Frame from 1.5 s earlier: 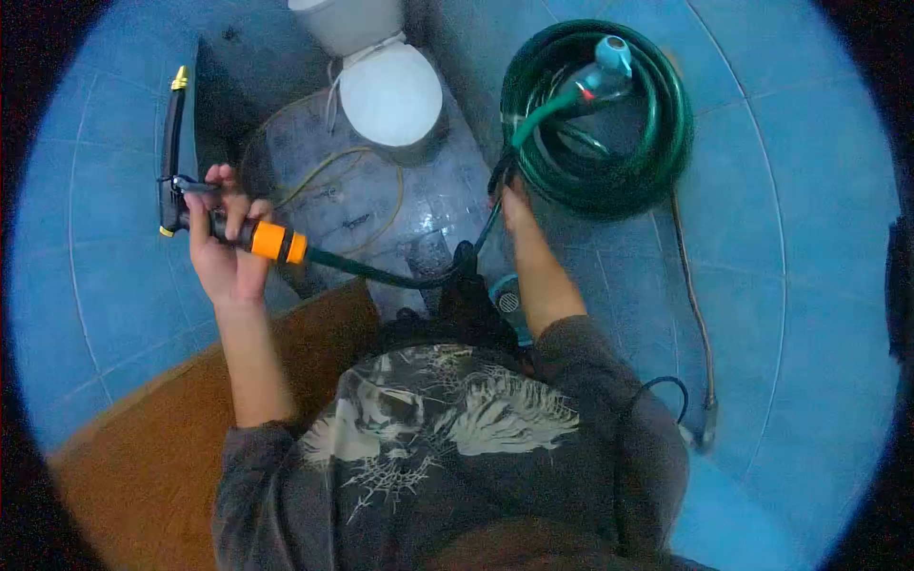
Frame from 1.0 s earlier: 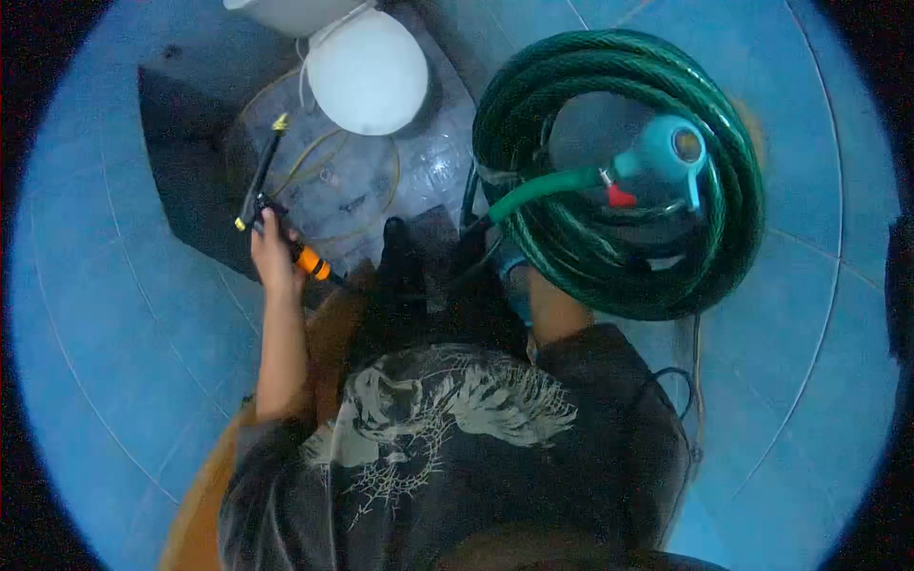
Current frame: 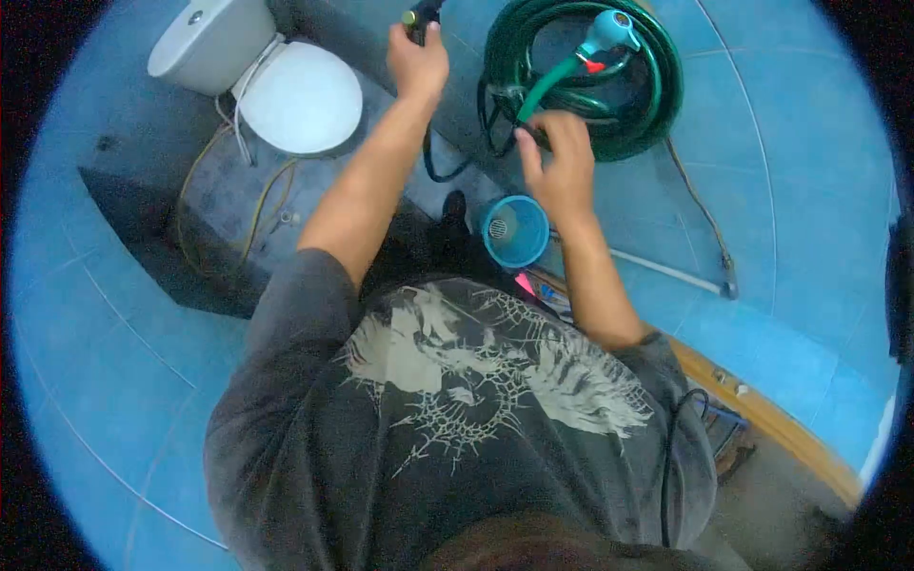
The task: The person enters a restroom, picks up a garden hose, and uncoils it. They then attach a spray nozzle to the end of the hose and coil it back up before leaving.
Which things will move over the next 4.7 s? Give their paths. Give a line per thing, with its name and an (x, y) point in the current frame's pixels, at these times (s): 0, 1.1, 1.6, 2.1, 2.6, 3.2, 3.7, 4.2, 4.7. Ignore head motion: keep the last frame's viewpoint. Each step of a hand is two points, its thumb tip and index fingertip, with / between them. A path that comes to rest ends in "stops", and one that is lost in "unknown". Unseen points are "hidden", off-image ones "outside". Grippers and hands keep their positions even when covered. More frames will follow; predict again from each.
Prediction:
green garden hose: (583, 79) (556, 41) (549, 49) (530, 45) (512, 58) (513, 54) (523, 55) (517, 60) (444, 99)
black and orange spray nozzle: (420, 26) (431, 41) (430, 40) (394, 19) (364, 63) (357, 85) (404, 71) (413, 81) hidden
left hand: (437, 26)/(414, 25) (457, 53)/(454, 25) (446, 52)/(454, 37) (400, 45)/(408, 30) (388, 81)/(382, 71) (392, 99)/(373, 79) (463, 68)/(435, 55) (461, 69)/(429, 62) (413, 75)/(430, 76)
right hand: (522, 137)/(534, 115) (565, 67)/(584, 54) (565, 76)/(573, 79) (517, 102)/(523, 94) (509, 101)/(510, 98) (502, 121)/(496, 90) (557, 110)/(597, 100) (568, 111)/(596, 84) (537, 162)/(549, 111)

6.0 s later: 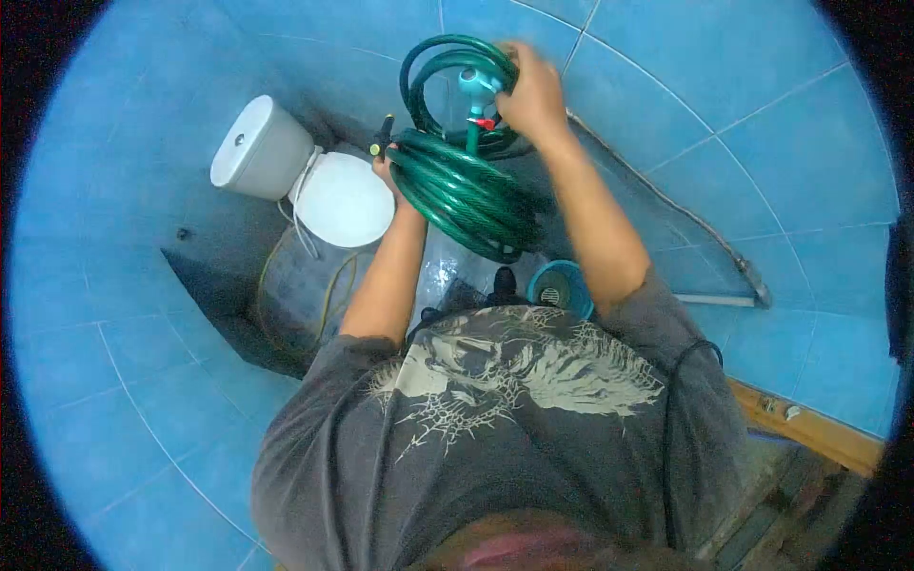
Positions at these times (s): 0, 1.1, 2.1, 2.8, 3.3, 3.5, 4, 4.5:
green garden hose: (464, 174) (423, 259) (416, 259) (418, 257) (409, 249) (382, 263) (405, 235) (395, 281)
black and orange spray nozzle: (383, 143) (354, 234) (409, 255) (393, 208) hidden hidden hidden hidden
left hand: (401, 146)/(407, 144) (372, 238)/(366, 239) (386, 226)/(400, 224) (392, 229)/(384, 226) (365, 214)/(355, 206) (327, 216)/(332, 209) (344, 192)/(325, 188) (386, 251)/(343, 242)
right hand: (505, 92)/(509, 48) (461, 248)/(458, 222) (424, 216)/(415, 214) (422, 212)/(421, 220) (457, 194)/(446, 196) (448, 210)/(445, 196) (378, 200)/(383, 171) (348, 209)/(347, 194)

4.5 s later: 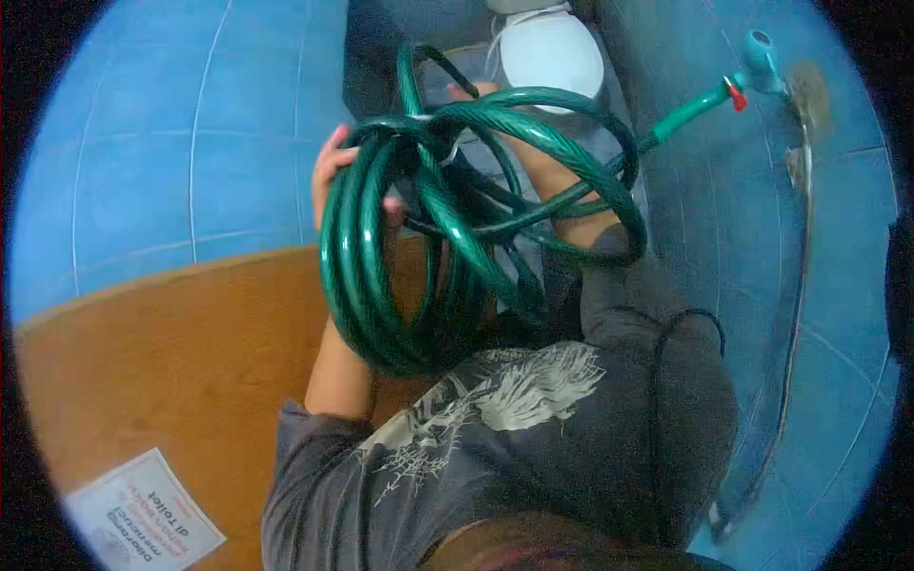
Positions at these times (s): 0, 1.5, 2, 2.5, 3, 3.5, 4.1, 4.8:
green garden hose: (443, 221) (392, 235) (449, 239) (471, 285) (543, 289) (558, 270) (519, 257) (537, 240)
left hand: (394, 199)/(349, 148) (319, 141)/(305, 117) (379, 158)/(352, 147) (427, 247)/(419, 221) (468, 184)/(471, 160) (469, 247)/(470, 226) (475, 245)/(468, 225) (486, 259)/(475, 233)
right hand: (453, 91)/(464, 73) (400, 65)/(407, 96) (607, 193)/(604, 192) (458, 358)/(497, 298) (567, 367)/(594, 322) (607, 330)/(626, 306) (520, 304)/(546, 291) (550, 260)/(585, 233)

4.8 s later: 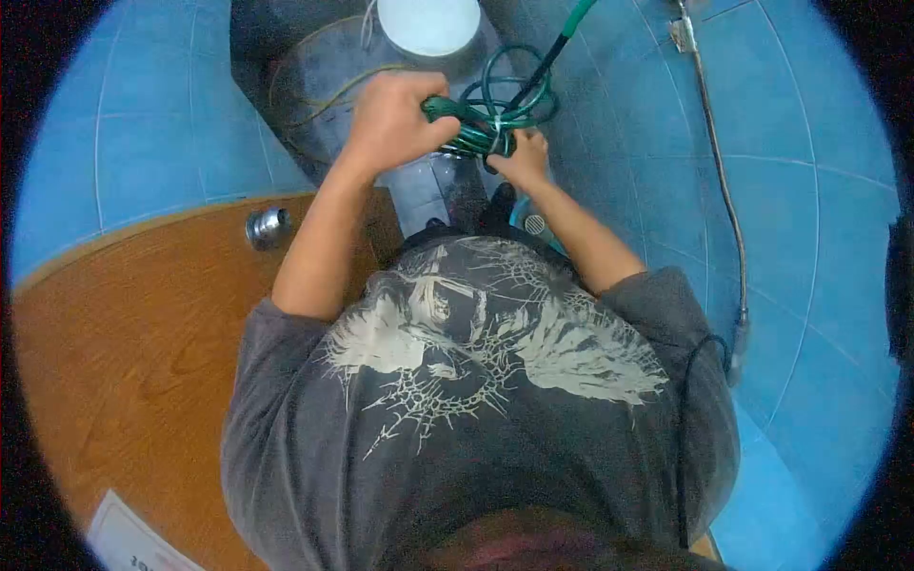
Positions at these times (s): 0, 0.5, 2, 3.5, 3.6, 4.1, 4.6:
green garden hose: (478, 126) (471, 119) (498, 118) (498, 126) (497, 125) (496, 128) (487, 131)
left hand: (448, 117)/(432, 100) (392, 103)/(368, 88) (467, 113)/(464, 101) (472, 99)/(464, 84) (474, 105)/(464, 88) (466, 115)/(460, 88) (446, 109)/(450, 81)

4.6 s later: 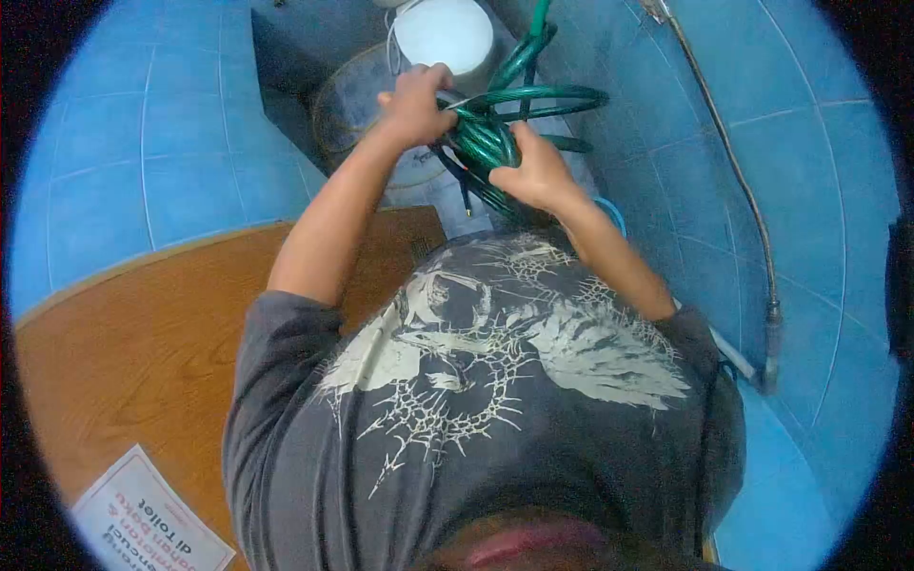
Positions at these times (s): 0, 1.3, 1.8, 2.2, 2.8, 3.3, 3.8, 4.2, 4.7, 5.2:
green garden hose: (490, 131) (496, 116) (489, 134) (494, 144) (495, 124) (502, 124) (446, 90) (446, 94) (410, 96) (437, 99)
black and orange spray nozzle: (466, 193) (466, 193) (466, 193) (466, 193) (466, 193) (466, 193) hidden hidden hidden (364, 79)
left hand: (448, 115)/(448, 87) (463, 117)/(457, 110) (458, 123)/(454, 115) (445, 121)/(456, 107) (456, 103)/(472, 87) (455, 111)/(471, 98) (406, 78)/(421, 70) (459, 102)/(459, 93) (388, 96)/(390, 91) (425, 97)/(427, 91)
right hand: (498, 171)/(513, 141) (489, 151)/(494, 111) (467, 141)/(472, 101) (482, 148)/(476, 116) (485, 138)/(499, 129) (525, 181)/(544, 170) (496, 145)/(529, 155) (464, 122)/(489, 142) (602, 207)/(613, 214) (465, 143)/(490, 142)

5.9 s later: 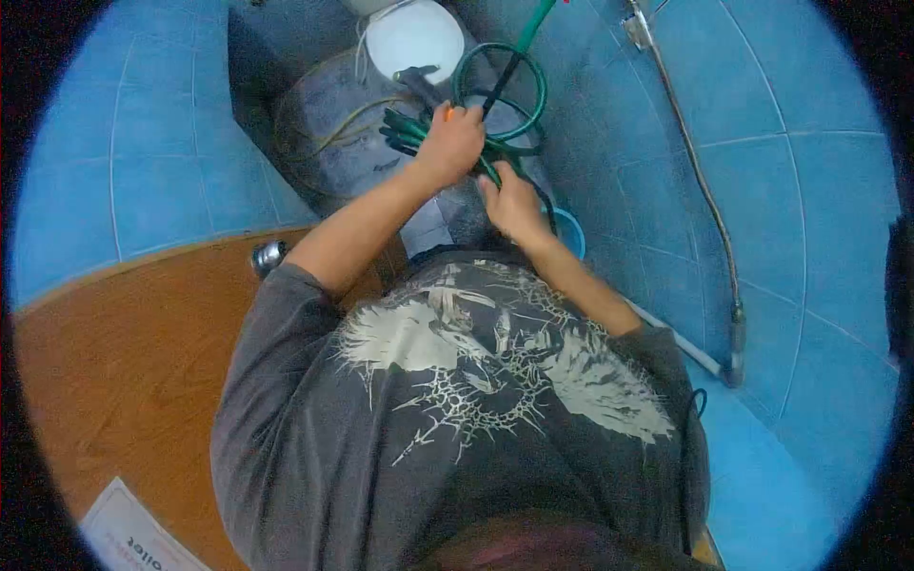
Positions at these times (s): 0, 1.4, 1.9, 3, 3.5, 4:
green garden hose: (478, 140) (446, 115) (504, 129) (526, 143) hidden hidden
black and orange spray nozzle: (421, 86) hidden (471, 82) (497, 94) hidden hidden
left hand: (470, 137)/(476, 127) (406, 82)/(421, 66) (469, 117)/(486, 99) (507, 149)/(519, 140) unknown
right hand: (491, 184)/(498, 180) (527, 178)/(532, 177) (513, 83)/(510, 92) (575, 19)/(590, 15) unknown

